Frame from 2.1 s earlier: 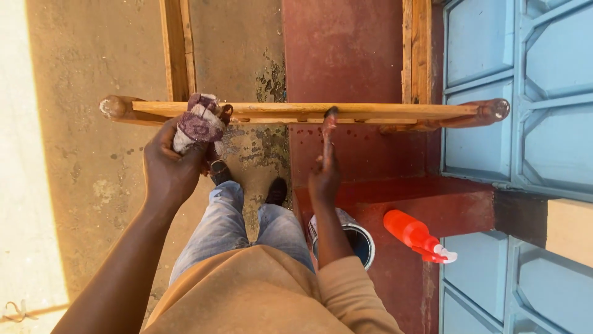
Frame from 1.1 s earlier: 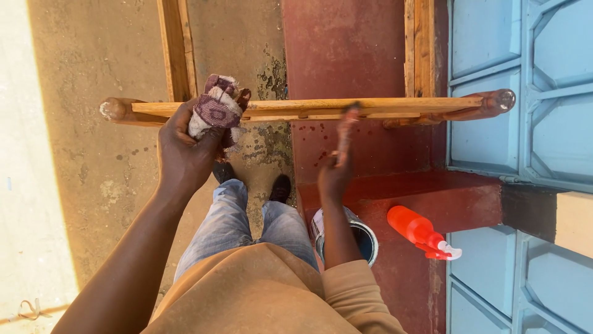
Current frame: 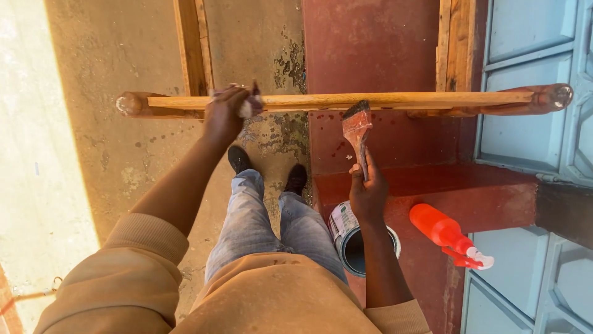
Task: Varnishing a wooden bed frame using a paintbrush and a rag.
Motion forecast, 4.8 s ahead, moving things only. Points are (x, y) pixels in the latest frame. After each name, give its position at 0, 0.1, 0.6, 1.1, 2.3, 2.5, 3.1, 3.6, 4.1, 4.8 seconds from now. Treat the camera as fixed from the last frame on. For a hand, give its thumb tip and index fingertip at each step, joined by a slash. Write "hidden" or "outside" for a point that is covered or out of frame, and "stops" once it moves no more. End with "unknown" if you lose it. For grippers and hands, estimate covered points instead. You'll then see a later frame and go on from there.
purple and white patterned rag: (248, 104) (269, 105) (354, 108) (373, 150) (442, 226) (447, 232) (447, 238) (412, 222) (257, 243) (126, 220)
paintbrush with reddish handle: (358, 130) (359, 135) (392, 154) (412, 164) (471, 221) (475, 226) (476, 229) (439, 205) (262, 213) (122, 193)
orange spray bottle with white trigger head: (442, 230) (442, 230) (442, 230) (442, 230) (442, 230) (442, 230) (465, 226) (477, 219) (307, 221) (209, 199)
left hand: (247, 105)/(251, 94) (267, 107)/(273, 97) (346, 119)/(358, 99) (370, 162)/(369, 148) (452, 250)/(437, 226) (458, 253)/(445, 237) (466, 260)/(451, 238) (434, 239)/(422, 224) (282, 245)/(278, 230) (142, 217)/(138, 204)
right hand: (356, 165)/(363, 147) (357, 170)/(364, 153) (387, 185)/(393, 171) (402, 199)/(401, 188) (451, 256)/(455, 254) (458, 253)/(483, 253) (481, 238)/(500, 233) (506, 234)/(517, 216) (295, 242)/(297, 207) (176, 197)/(172, 172)

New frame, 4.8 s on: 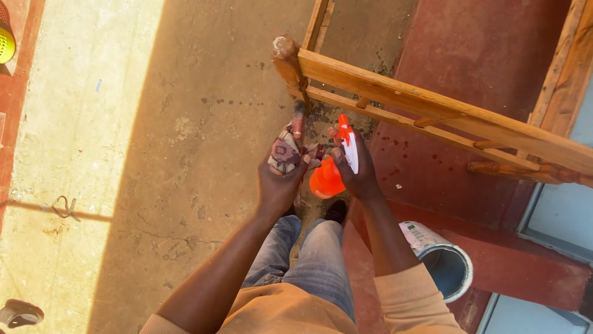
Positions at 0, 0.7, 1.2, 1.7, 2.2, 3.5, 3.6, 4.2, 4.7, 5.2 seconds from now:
purple and white patterned rag: (285, 152) (263, 112) (259, 109) (257, 110) (259, 107) (255, 107) (255, 108) (252, 108) (250, 109) (247, 109)
paintbrush with reddish handle: (297, 126) (270, 89) (264, 86) (263, 87) (266, 83) (261, 83) (261, 84) (258, 83) (256, 83) (252, 82)
orange spray bottle with white trigger head: (333, 170) (325, 131) (318, 112) (314, 110) (316, 114) (318, 118) (315, 114) (317, 115) (309, 109) (321, 118)
left hand: (307, 156)/(301, 142) (281, 111)/(276, 106) (277, 106)/(269, 102) (275, 110)/(268, 107) (278, 107)/(269, 98) (273, 106)/(265, 97) (273, 107)/(266, 100) (269, 106)/(261, 99) (268, 107)/(262, 101) (264, 107)/(258, 101)
right hand: (337, 151)/(338, 128) (309, 93)/(310, 83) (299, 66)/(308, 64) (293, 69)/(300, 58) (300, 70)/(303, 66) (301, 70)/(310, 74) (291, 73)/(300, 65) (294, 68)/(306, 68) (280, 79)/(292, 57) (296, 72)/(311, 77)

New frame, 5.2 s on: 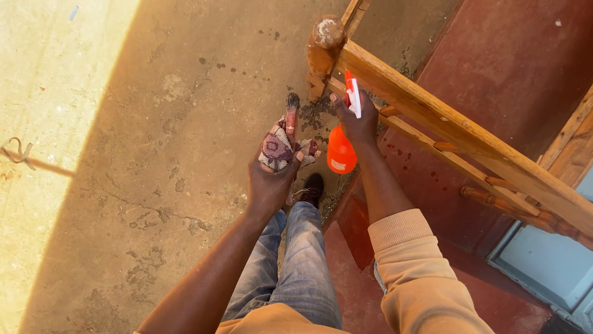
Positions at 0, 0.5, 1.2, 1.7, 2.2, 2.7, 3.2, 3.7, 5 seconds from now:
purple and white patterned rag: (279, 148) (279, 150) (282, 154) (295, 163) (350, 195) (465, 289) outside outside (386, 268)
paintbrush with reddish handle: (291, 119) (291, 122) (296, 127) (311, 136) (374, 177) (498, 284) outside outside (419, 213)
orange spray bottle with white trigger head: (342, 145) (341, 145) (347, 149) (357, 159) (441, 228) outside outside outside outside
left hand: (301, 154)/(293, 139) (302, 156)/(292, 141) (303, 161)/(294, 147) (317, 172)/(309, 159) (370, 213)/(364, 198) (481, 316)/(471, 296) outside outside (403, 281)/(401, 260)
right hand: (332, 98)/(344, 103) (327, 105)/(345, 88) (335, 107)/(356, 90) (359, 133)/(374, 115) (453, 211)/(473, 191) outside/(573, 323) outside outside (414, 257)/(412, 221)

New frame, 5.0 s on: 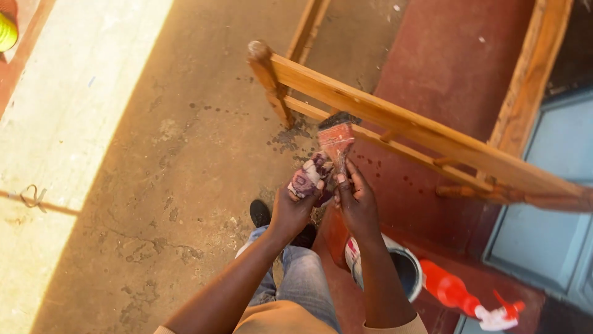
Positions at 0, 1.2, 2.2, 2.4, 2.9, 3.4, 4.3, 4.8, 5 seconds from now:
purple and white patterned rag: (310, 178) (233, 169) (229, 174) (233, 176) (221, 172) (230, 181) (235, 175) (238, 176) (246, 180)
paintbrush with reddish handle: (337, 142) (288, 110) (278, 80) (280, 106) (277, 109) (278, 108) (281, 106) (288, 101) (290, 125)
left hand: (323, 183)/(324, 173) (230, 168)/(243, 169) (227, 173)/(241, 173) (231, 179)/(238, 180) (221, 175)/(226, 166) (231, 182)/(240, 175) (235, 175)/(244, 168) (238, 176)/(245, 167) (247, 180)/(254, 176)
right hand: (338, 175)/(338, 157) (292, 117)/(297, 103) (281, 108)/(287, 91) (283, 119)/(289, 104) (280, 120)/(287, 109) (283, 120)/(288, 111) (287, 112)/(293, 98) (292, 125)/(296, 111) (291, 142)/(298, 131)

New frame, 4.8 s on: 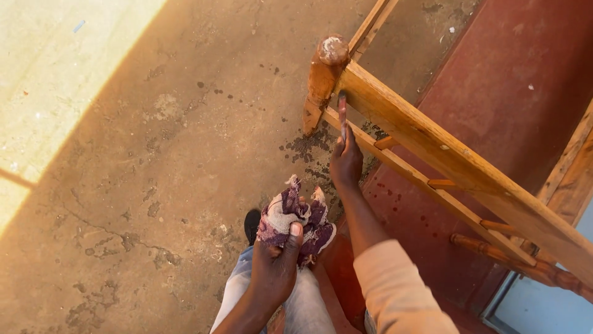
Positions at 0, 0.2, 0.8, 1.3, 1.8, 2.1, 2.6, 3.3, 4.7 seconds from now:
purple and white patterned rag: (295, 219) (297, 221) (292, 219) (281, 210) (267, 209) (261, 209) (249, 205) (244, 198) (247, 192)
paintbrush with reddish handle: (343, 114) (335, 141) (332, 102) (376, 141) (355, 123) (374, 135) (388, 132) (329, 109) (330, 103)
left hand: (298, 222)/(303, 207) (302, 224)/(306, 215) (296, 223)/(301, 211) (279, 212)/(285, 196) (265, 212)/(268, 195) (260, 210)/(264, 195) (245, 206)/(254, 194) (244, 207)/(252, 209) (244, 196)/(256, 197)
right hand: (340, 144)/(349, 128) (332, 163)/(341, 150) (328, 124)/(320, 129) (361, 156)/(348, 159) (345, 140)/(338, 142) (352, 143)/(345, 141) (371, 146)/(362, 143) (320, 122)/(312, 127) (329, 116)/(319, 121)

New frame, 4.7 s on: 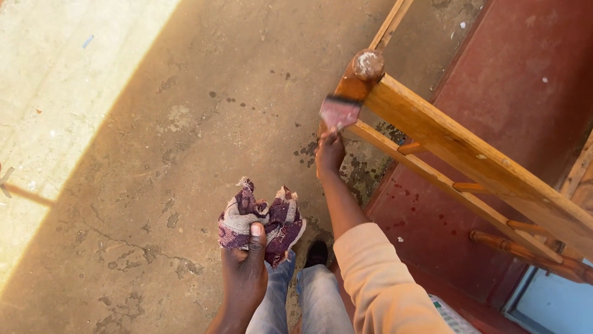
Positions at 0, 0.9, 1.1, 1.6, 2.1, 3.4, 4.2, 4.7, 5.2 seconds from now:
purple and white patterned rag: (260, 221) (309, 254) (340, 276) outside outside outside (195, 296) (191, 162) (214, 102)
paintbrush with reddish handle: (338, 114) (366, 238) (412, 274) outside outside outside (442, 245) (378, 100) (361, 77)
left hand: (258, 226)/(270, 224) (311, 254)/(320, 270) (335, 274)/(328, 298) outside outside outside (192, 294)/(180, 332) (181, 171)/(183, 199) (210, 100)/(216, 124)
right hand: (338, 128)/(327, 132) (358, 262)/(349, 253) (408, 308)/(392, 294) outside outside outside (490, 311)/(467, 288) (409, 116)/(405, 110) (379, 81)/(379, 79)

